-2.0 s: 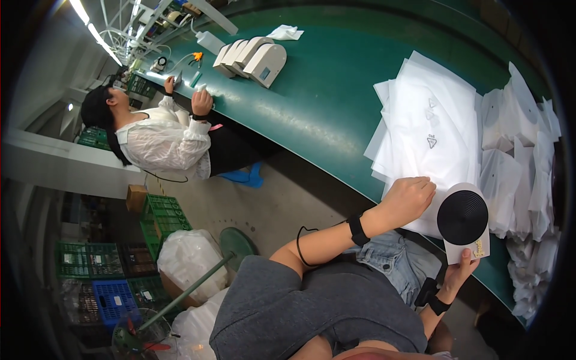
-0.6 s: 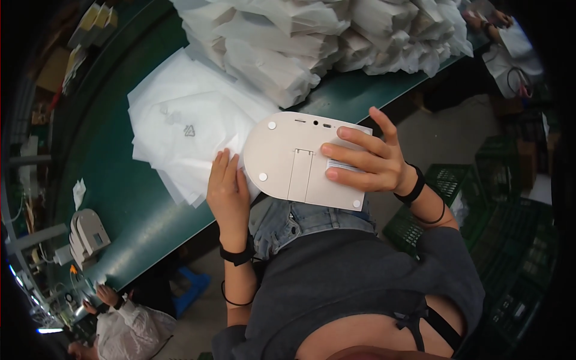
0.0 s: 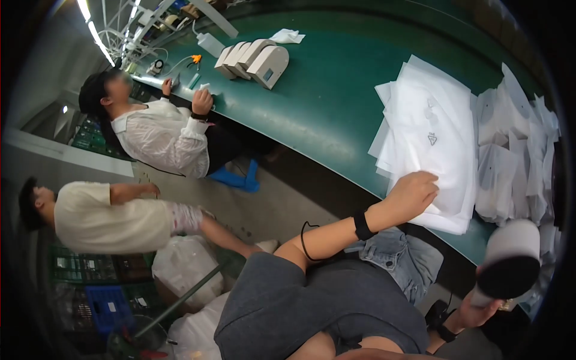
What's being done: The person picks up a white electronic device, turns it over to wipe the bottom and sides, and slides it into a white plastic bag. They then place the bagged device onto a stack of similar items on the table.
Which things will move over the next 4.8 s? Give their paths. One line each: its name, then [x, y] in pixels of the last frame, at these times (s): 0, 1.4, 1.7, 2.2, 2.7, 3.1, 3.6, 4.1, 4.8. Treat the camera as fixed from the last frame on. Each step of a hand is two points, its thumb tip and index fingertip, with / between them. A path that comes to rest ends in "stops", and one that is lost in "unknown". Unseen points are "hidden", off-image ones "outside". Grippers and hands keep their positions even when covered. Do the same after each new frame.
white device with black disc: [508, 261] [465, 209] [454, 224] [430, 194] [432, 154] [426, 182] [419, 206] [412, 227] hidden
white plastic bag: [432, 153] [446, 155] [443, 158] [435, 187] [402, 117] [376, 131] [354, 106] [394, 229] hidden
left hand: [433, 191]/[436, 185] [451, 192]/[451, 192] [458, 197]/[458, 191] [460, 245]/[460, 241] [401, 52]/[403, 59] [437, 46]/[439, 45] [388, 157]/[407, 177] [386, 232]/[437, 202] [456, 196]/[464, 186]
right hand: [496, 306]/[504, 274] [475, 230]/[467, 216] [452, 235]/[463, 220] [441, 224]/[447, 213] [433, 178]/[439, 170] [433, 138]/[435, 123] [458, 191]/[468, 185] [444, 213]/[435, 201] unknown

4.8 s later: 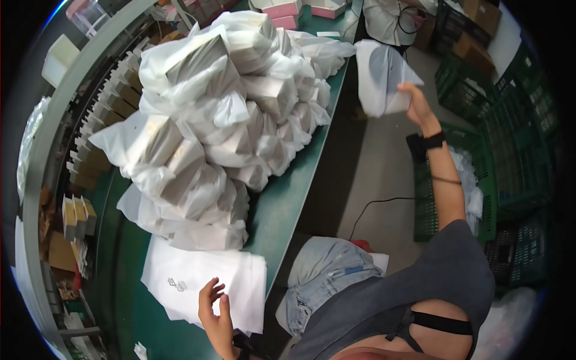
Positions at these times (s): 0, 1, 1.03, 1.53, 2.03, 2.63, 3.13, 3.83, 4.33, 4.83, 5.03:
white plastic bag: [384, 77] [309, 49] [309, 49] [309, 49] [309, 49] [309, 49] [309, 49] [309, 49] hidden hidden hidden
left hand: [222, 295]/[215, 283] [201, 311]/[196, 304] [199, 313]/[194, 306] [185, 326]/[195, 327] [200, 336]/[212, 341] [207, 333]/[216, 333] [206, 333]/[216, 333] unknown
right hand: [396, 86]/[386, 82] [316, 35]/[321, 30] [327, 41]/[332, 34] [334, 191]/[339, 195] [272, 254]/[287, 252] stops

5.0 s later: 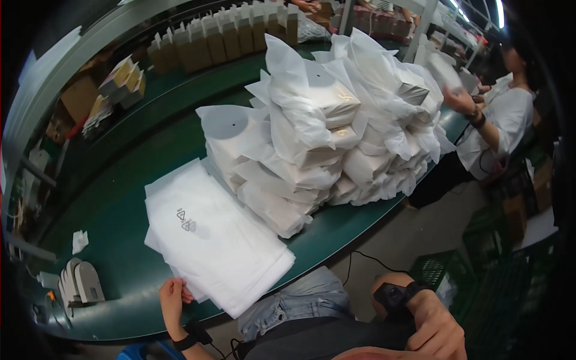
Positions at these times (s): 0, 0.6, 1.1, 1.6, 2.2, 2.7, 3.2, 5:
right hand: outside [393, 324]/[373, 325] [288, 247]/[288, 243] stops

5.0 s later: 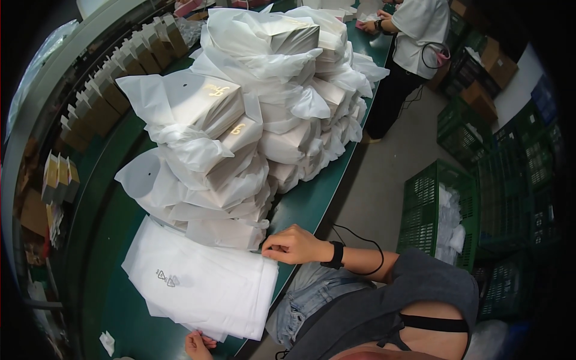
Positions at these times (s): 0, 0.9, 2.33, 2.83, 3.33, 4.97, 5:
right hand: [266, 255]/[266, 251] [267, 253]/[267, 250] [267, 252]/[266, 247] [266, 252]/[266, 247] [267, 251]/[265, 247] [273, 227]/[273, 225] [273, 227]/[273, 224]

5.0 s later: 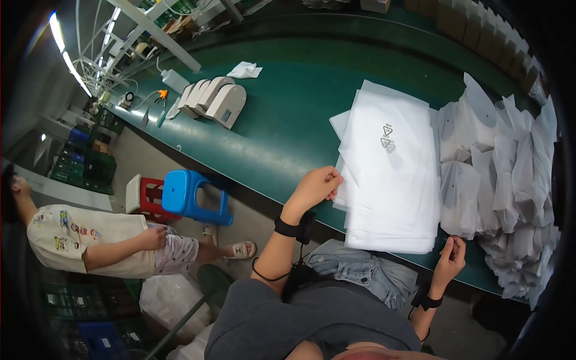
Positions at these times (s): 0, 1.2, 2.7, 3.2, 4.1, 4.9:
white device with black disc: [229, 105] [229, 105] [289, 111] [419, 173] [401, 210] [507, 259]
left hand: [341, 179]/[338, 184] [342, 177]/[337, 184] [272, 112]/[266, 96] [402, 180]/[372, 121] [311, 147]/[367, 132] [363, 197]/[370, 175]
right hand: [451, 239]/[451, 238] [452, 241]/[450, 237] [433, 246]/[447, 228] [407, 217]/[437, 185] [396, 240]/[413, 203] [492, 306]/[504, 277]

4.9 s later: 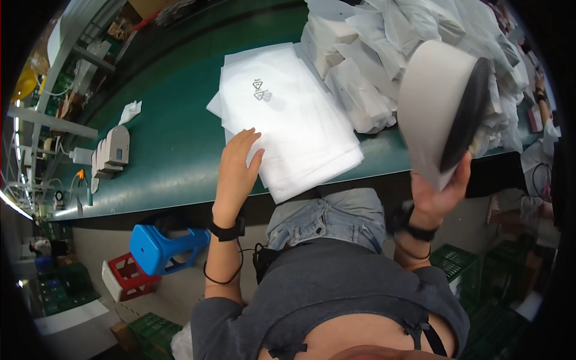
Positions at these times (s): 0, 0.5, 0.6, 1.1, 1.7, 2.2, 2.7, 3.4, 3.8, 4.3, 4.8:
white device with black disc: [444, 112] [418, 100] [411, 99] [413, 109] [417, 105] [370, 115] [329, 166] [287, 155] [266, 136] [302, 163] [324, 135]
white plastic bag: [279, 112] [275, 110] [276, 107] [272, 98] [282, 115] [311, 128] [307, 144] [286, 150] [250, 131] [259, 137] [289, 115]
left hand: [261, 152]/[257, 130] [258, 145]/[261, 134] [256, 142]/[258, 133] [267, 130]/[255, 135] [283, 115]/[287, 115] [271, 110]/[281, 108] [293, 134]/[292, 132] [344, 157]/[342, 144] [184, 80]/[188, 75] [177, 92]/[184, 65] [217, 152]/[238, 131]
right hand: [464, 163]/[454, 130] [433, 128]/[413, 106] [413, 128]/[392, 113] [396, 143]/[397, 141] [431, 138]/[399, 109] [391, 135]/[372, 117] [361, 163]/[334, 165] [318, 167]/[320, 151] [285, 168]/[273, 146] [254, 109]/[248, 95] [376, 87]/[359, 79]

